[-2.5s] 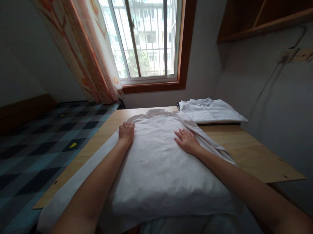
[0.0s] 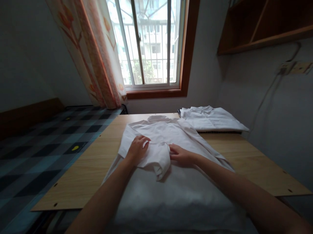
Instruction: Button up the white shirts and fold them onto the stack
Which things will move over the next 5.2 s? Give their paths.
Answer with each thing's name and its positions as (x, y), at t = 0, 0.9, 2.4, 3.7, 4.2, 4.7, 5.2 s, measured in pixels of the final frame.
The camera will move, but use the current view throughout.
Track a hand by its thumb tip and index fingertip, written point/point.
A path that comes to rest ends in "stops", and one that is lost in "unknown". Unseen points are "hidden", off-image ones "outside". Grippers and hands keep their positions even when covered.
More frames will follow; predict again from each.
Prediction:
left hand: (147, 143)/(151, 142) (142, 141)/(144, 141) (143, 144)/(144, 138) (144, 134)/(144, 129) (135, 128)/(136, 124) (132, 128)/(132, 130) (138, 127)/(140, 127)
right hand: (166, 159)/(159, 153) (181, 142)/(183, 147) (184, 157)/(190, 160) (180, 154)/(186, 161) (183, 159)/(191, 166) (183, 159)/(192, 165) (183, 158)/(191, 163)

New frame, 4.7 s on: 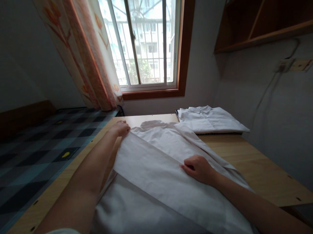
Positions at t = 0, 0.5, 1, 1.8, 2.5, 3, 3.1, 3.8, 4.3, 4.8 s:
white long-sleeved shirt: (159, 173) (162, 170) (160, 170) (162, 169) (162, 170) (162, 170) (162, 169) (164, 168) (162, 169) (161, 169)
left hand: (127, 132)/(127, 134) (134, 129)/(136, 129) (126, 140)/(128, 138) (119, 164)/(125, 153) (118, 166)/(126, 160) (133, 142)/(136, 137) (138, 140)/(136, 135) (143, 137)/(139, 131) stops
right hand: (182, 165)/(191, 172) (182, 163)/(191, 169) (182, 163)/(189, 167) (182, 163)/(191, 167) (187, 161)/(196, 165) (186, 162)/(196, 166) (186, 162)/(196, 166) (192, 166)/(203, 171) (210, 177)/(220, 189) (212, 185)/(218, 192)

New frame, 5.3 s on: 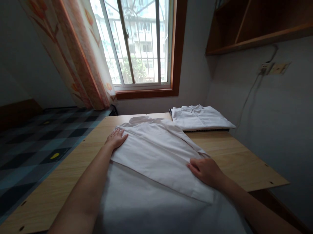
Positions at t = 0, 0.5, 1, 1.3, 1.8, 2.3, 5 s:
white long-sleeved shirt: (153, 166) (149, 168) (151, 166) (149, 166) (147, 169) (147, 167) (147, 166)
left hand: (127, 134)/(123, 129) (136, 135)/(132, 131) (150, 147)/(145, 140) (150, 147)/(145, 140) (150, 147)/(145, 140) (128, 131)/(136, 136) unknown
right hand: (189, 164)/(195, 170) (181, 159)/(188, 165) (195, 151)/(195, 144) (202, 162)/(203, 166) (213, 119)/(213, 117) (155, 189)/(151, 194) (164, 121)/(164, 118)

